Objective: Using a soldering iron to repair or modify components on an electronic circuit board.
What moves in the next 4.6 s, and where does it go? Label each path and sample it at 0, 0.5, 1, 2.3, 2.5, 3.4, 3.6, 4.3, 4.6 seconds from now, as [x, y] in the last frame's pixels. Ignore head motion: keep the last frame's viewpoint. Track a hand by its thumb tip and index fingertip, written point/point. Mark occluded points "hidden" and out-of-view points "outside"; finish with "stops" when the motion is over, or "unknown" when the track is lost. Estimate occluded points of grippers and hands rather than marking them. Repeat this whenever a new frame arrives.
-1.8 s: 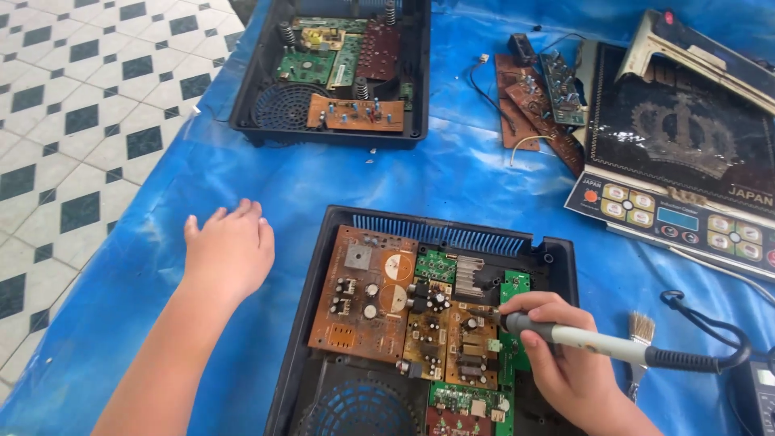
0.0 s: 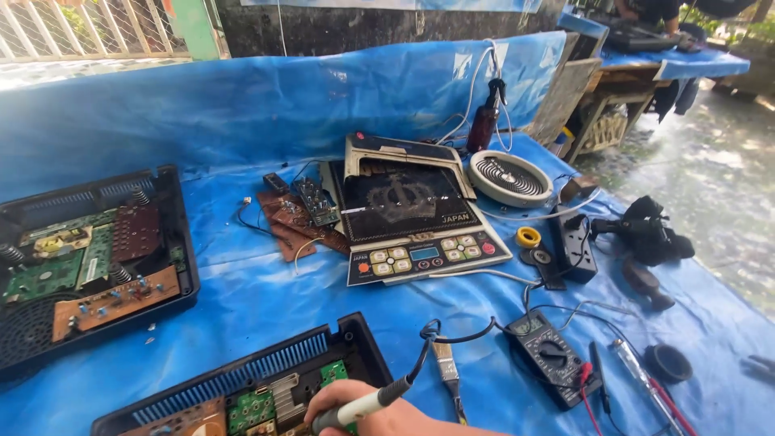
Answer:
white and gray soldering iron: [355, 411] [357, 409] [387, 347] [403, 337] [411, 327] [405, 330] [404, 331] [405, 345] [408, 369]
right hand: [316, 427]/[302, 418] [328, 397]/[314, 388] [357, 369]/[351, 353] [383, 347]/[372, 328] [390, 342]/[379, 325] [385, 345]/[375, 328] [385, 343]/[374, 327] [383, 362]/[373, 337] [380, 394]/[372, 358]

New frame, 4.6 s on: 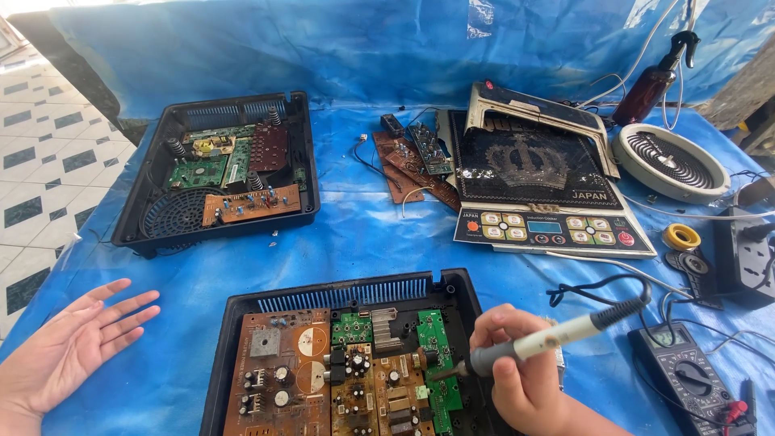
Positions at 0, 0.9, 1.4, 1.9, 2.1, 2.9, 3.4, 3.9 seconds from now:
white and gray soldering iron: [539, 343] [514, 386] [508, 397] [510, 395] [512, 382] [498, 415] [490, 429] [493, 431]
right hand: [502, 357]/[496, 319] [466, 389]/[464, 363] [459, 399]/[452, 371] [459, 396]/[456, 374] [463, 385]/[465, 373] [454, 406]/[461, 392] [451, 419]/[459, 404] [452, 424]/[467, 409]

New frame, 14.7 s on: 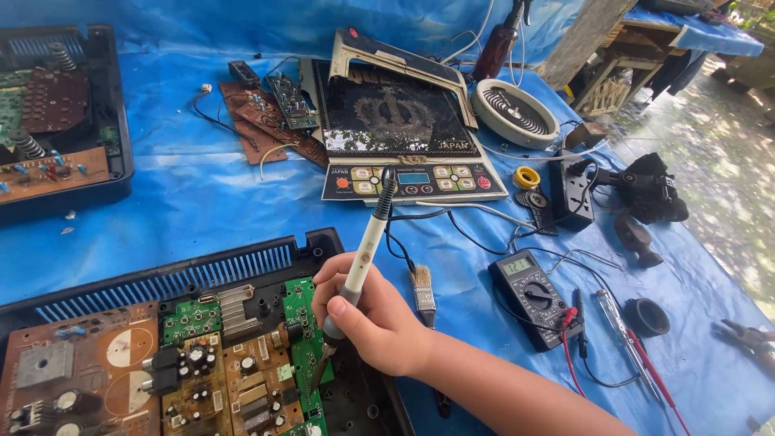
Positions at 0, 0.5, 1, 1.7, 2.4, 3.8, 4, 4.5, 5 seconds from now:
white and gray soldering iron: [357, 276] [361, 271] [399, 267] [405, 256] [398, 274] stops
right hand: [334, 299]/[319, 282] [340, 293]/[323, 276] [363, 282]/[359, 273] [373, 268]/[371, 249] [357, 283]/[357, 259] [354, 281]/[353, 261] stops

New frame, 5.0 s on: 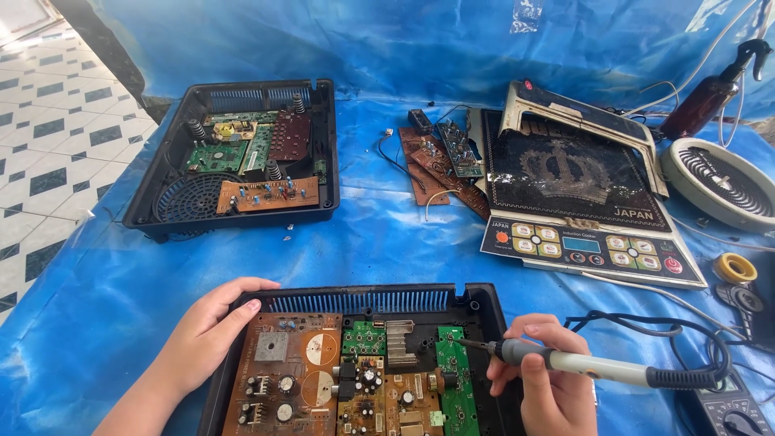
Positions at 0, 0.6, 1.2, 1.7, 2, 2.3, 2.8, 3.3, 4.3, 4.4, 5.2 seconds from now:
white and gray soldering iron: [581, 365] [579, 363] [575, 362] [573, 361] [573, 360] [572, 362] [564, 364] [558, 365] [555, 372] [555, 371] [564, 372]
left hand: [254, 299]/[279, 288] [254, 299]/[280, 288] [254, 297]/[280, 288] [255, 297]/[280, 287] [254, 297]/[279, 288] [254, 297]/[280, 287] [259, 294]/[278, 289] [247, 301]/[258, 288] [241, 301]/[253, 288] [239, 303]/[252, 290] [253, 301]/[266, 289]
right hand: [534, 354]/[530, 331] [532, 352]/[526, 330] [529, 352]/[522, 330] [527, 351]/[517, 328] [529, 351]/[518, 327] [527, 352]/[517, 330] [522, 354]/[508, 332] [520, 353]/[507, 334] [514, 362]/[502, 341] [514, 361]/[502, 341] [523, 363]/[509, 344]

